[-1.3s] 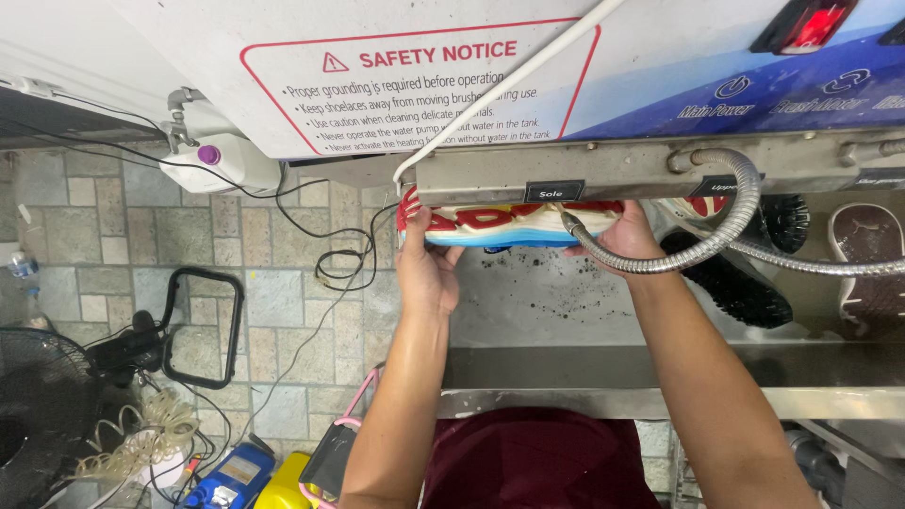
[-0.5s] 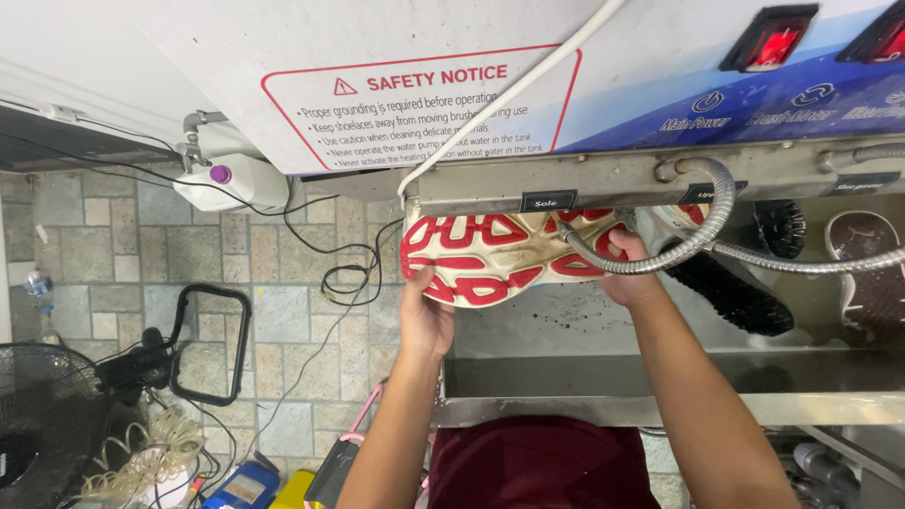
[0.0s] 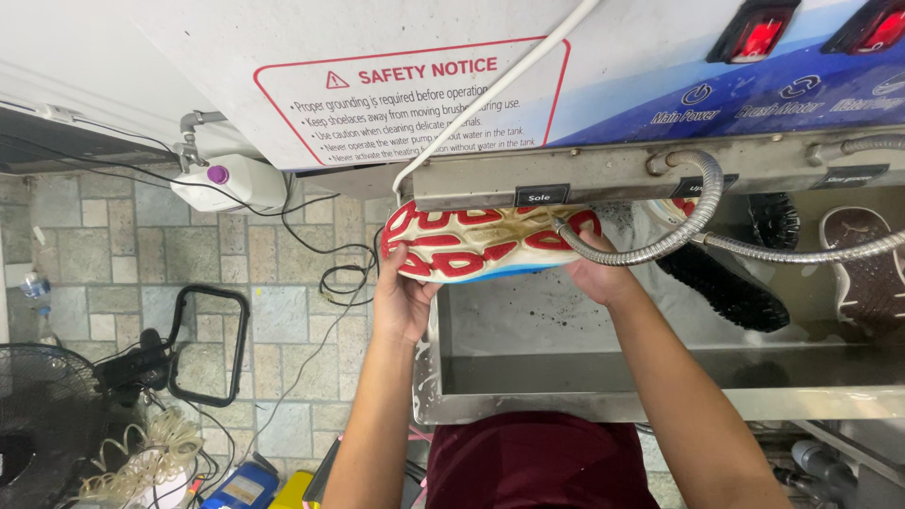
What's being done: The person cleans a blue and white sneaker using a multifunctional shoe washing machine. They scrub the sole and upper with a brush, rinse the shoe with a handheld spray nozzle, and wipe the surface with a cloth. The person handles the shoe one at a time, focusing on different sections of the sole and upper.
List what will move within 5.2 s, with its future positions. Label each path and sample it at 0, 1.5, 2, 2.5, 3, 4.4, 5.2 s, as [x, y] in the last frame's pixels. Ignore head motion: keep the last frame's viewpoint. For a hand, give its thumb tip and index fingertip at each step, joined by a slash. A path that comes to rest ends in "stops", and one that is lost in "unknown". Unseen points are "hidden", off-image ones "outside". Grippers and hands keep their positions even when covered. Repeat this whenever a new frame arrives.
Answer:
blue and white sneaker with red sole: [491, 242] [483, 282] [465, 258] [457, 251] [449, 240] [458, 244] [492, 295]
left hand: [400, 246]/[416, 232] [445, 341]/[450, 303] [446, 297]/[442, 263] [407, 291]/[414, 243] [389, 263]/[411, 227] [382, 275]/[404, 222] [446, 321]/[451, 303]
right hand: [581, 227]/[549, 209] [539, 264]/[542, 231] [523, 209]/[502, 196] [534, 189]/[505, 192] [531, 182]/[502, 186] [550, 199]/[529, 192] [563, 252]/[545, 220]

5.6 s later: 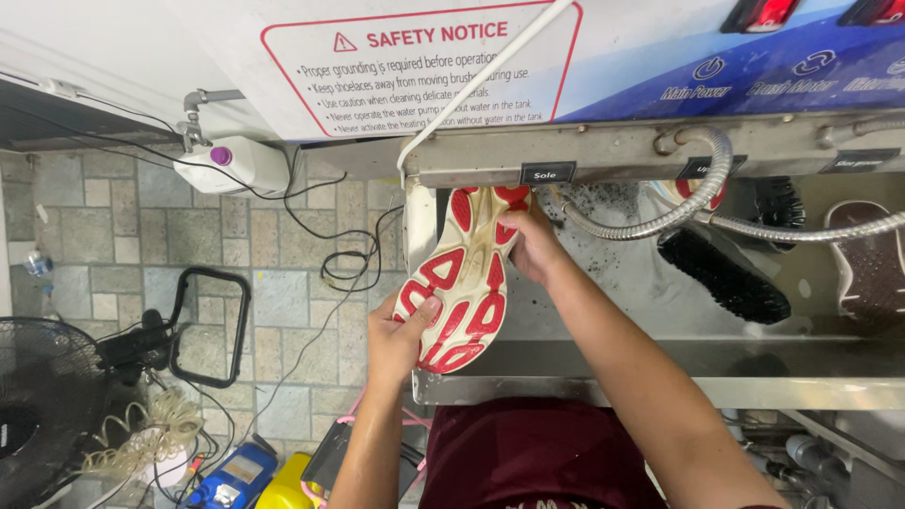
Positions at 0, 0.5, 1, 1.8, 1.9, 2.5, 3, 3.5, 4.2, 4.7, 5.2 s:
blue and white sneaker with red sole: [467, 271] [463, 263] [464, 258] [467, 254] [465, 252] [493, 291] [489, 286] [466, 285] [476, 282] [481, 289] [478, 291]
left hand: [435, 302]/[433, 287] [438, 273]/[435, 258] [438, 255]/[437, 240] [447, 250]/[442, 227] [447, 248]/[443, 227] [479, 343]/[454, 310] [500, 247]/[475, 198] [463, 221]/[468, 198] [463, 218]/[472, 191] [443, 227]/[445, 189] [453, 236]/[452, 192]
right hand: [504, 219]/[498, 182] [499, 192]/[471, 184] [509, 185]/[482, 182] [520, 220]/[498, 186] [517, 214]/[492, 188] [510, 297]/[516, 257] [494, 294]/[510, 242] [469, 279]/[482, 230] [477, 274]/[496, 221] [478, 276]/[486, 209] [478, 291]/[486, 229]

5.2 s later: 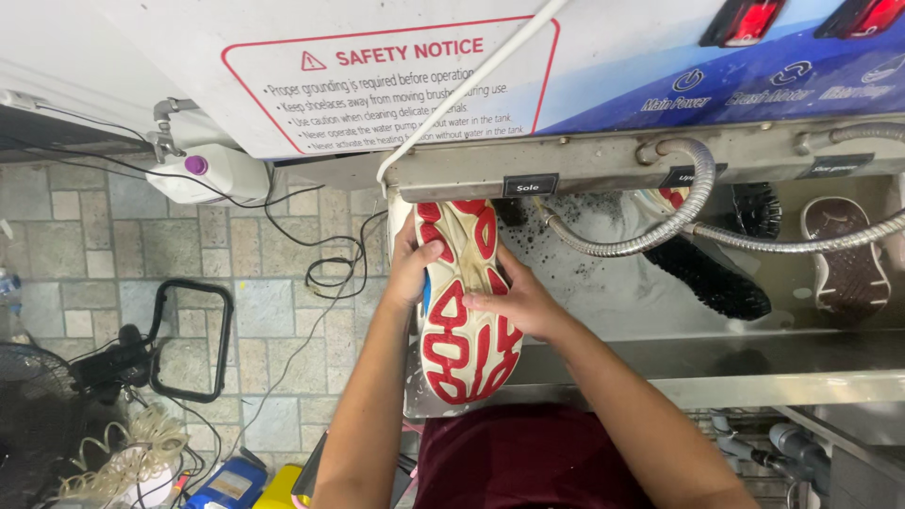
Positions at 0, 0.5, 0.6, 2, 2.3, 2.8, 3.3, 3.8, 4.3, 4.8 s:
blue and white sneaker with red sole: [465, 298] [482, 278] [480, 275] [452, 275] [465, 294] [511, 299] [523, 245] [523, 248] [533, 269] [474, 246]
left hand: [439, 243]/[438, 197] [433, 212]/[439, 185] [430, 210]/[442, 187] [410, 222]/[440, 186] [432, 247]/[450, 187] [445, 245]/[454, 224] [424, 203]/[439, 188] [431, 206]/[443, 188] [438, 276]/[435, 249] [437, 290]/[435, 259]
right hand: [466, 299]/[472, 235] [481, 254]/[477, 209] [478, 238]/[468, 209] [453, 256]/[473, 197] [469, 286]/[495, 227] [551, 305]/[542, 253] [592, 263]/[566, 240] [585, 269]/[575, 236] [635, 251]/[619, 211] [544, 207]/[511, 204]

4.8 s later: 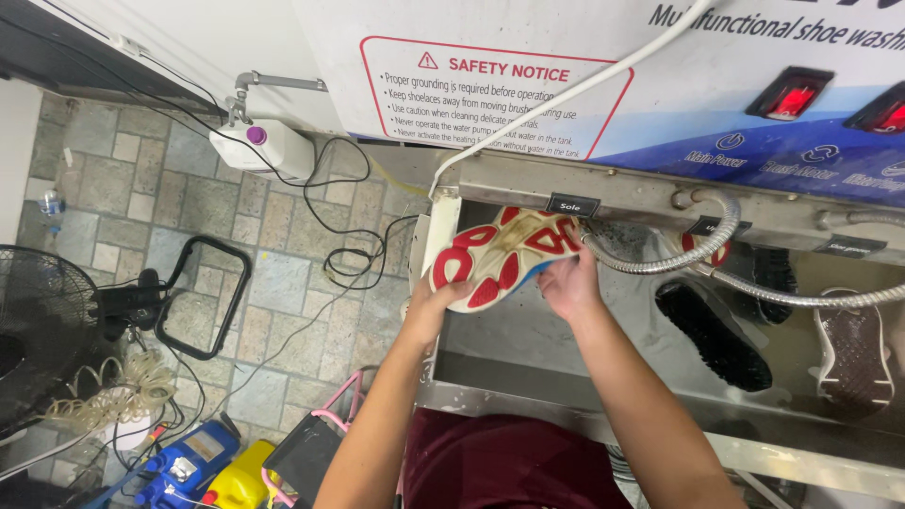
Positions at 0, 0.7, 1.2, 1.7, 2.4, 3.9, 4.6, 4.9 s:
blue and white sneaker with red sole: [505, 254] [493, 233] [494, 246] [491, 235] [480, 230] [485, 233] [491, 293] [503, 303]
left hand: [466, 286]/[468, 258] [493, 234]/[480, 225] [491, 271]/[475, 245] [485, 243]/[473, 222] [478, 239]/[470, 218] [487, 253]/[466, 225] [475, 392]/[464, 328] [491, 338]/[475, 292]
right hand: [576, 233]/[545, 224] [553, 175]/[522, 170] [565, 185]/[528, 178] [565, 184]/[537, 179] [552, 180]/[523, 174] [551, 177]/[518, 171] [541, 260]/[514, 238] [550, 262]/[526, 251]

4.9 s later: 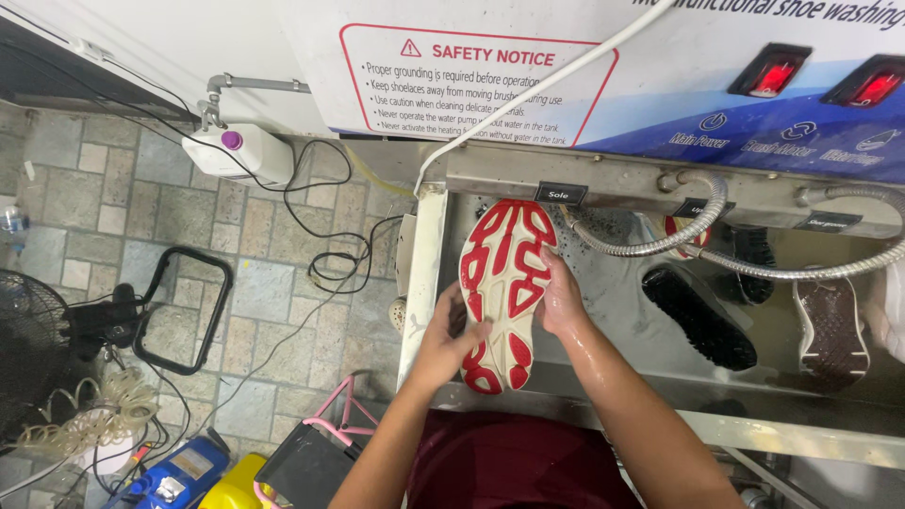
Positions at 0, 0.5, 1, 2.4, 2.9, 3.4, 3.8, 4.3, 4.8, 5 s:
blue and white sneaker with red sole: [502, 291] [487, 286] [525, 294] [462, 345] [449, 345] [455, 345] [451, 341] [438, 355] [437, 347] [429, 351]
small white cleaning sponge: hidden hidden hidden hidden hidden hidden hidden [599, 308] [556, 298] [538, 294]
left hand: [492, 325]/[474, 281] [460, 273]/[464, 257] [461, 274]/[493, 251] [416, 406]/[382, 333] [416, 402]/[402, 357] [435, 420]/[414, 380] [448, 417]/[421, 387] [446, 427]/[409, 401] [449, 417]/[409, 395] [442, 422]/[402, 403]
right hand: [547, 249]/[522, 240] [538, 263]/[515, 244] [568, 331]/[565, 296] [535, 341]/[536, 301] [739, 287]/[729, 270] unknown

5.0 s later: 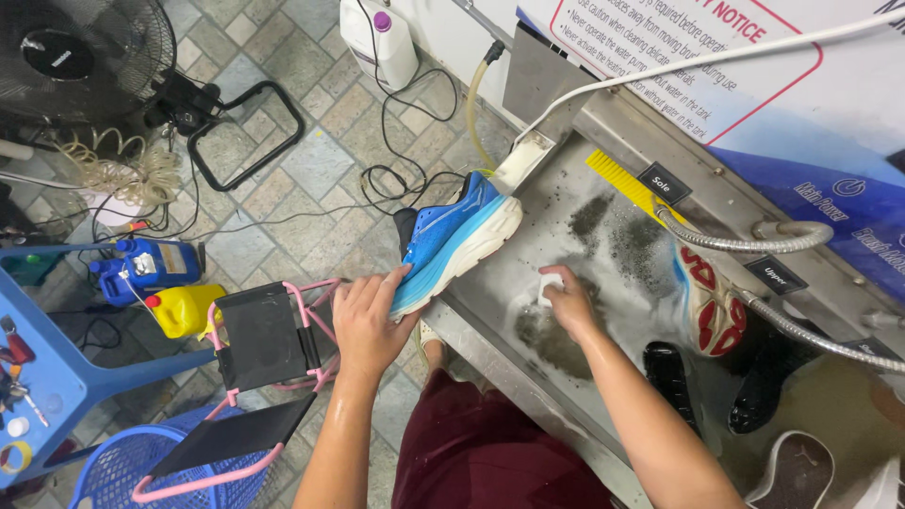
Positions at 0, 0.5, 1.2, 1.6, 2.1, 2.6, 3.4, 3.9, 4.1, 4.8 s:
blue and white sneaker with red sole: [452, 243] [449, 230] [451, 222] [449, 222] [452, 221] [454, 223] [434, 220] [434, 221] [438, 221] [429, 218]
small white cleaning sponge: [549, 287] [574, 323] [520, 203] [506, 207] [883, 235] [897, 201] [504, 215] [446, 249] [497, 205] [464, 226]
left hand: [423, 306]/[407, 266] [423, 293]/[397, 262] [422, 291]/[425, 241] [422, 291]/[429, 248] [428, 288]/[431, 244] [428, 290]/[431, 245] [404, 290]/[413, 249] [408, 287]/[415, 246] stops
right hand: [544, 289]/[542, 272] [555, 326]/[576, 307] [509, 217]/[519, 195] [490, 232]/[494, 212] [878, 251]/[882, 203] outside/[884, 188] [485, 218]/[512, 194] [438, 263]/[437, 246] [478, 221]/[484, 201] [460, 241]/[458, 229]

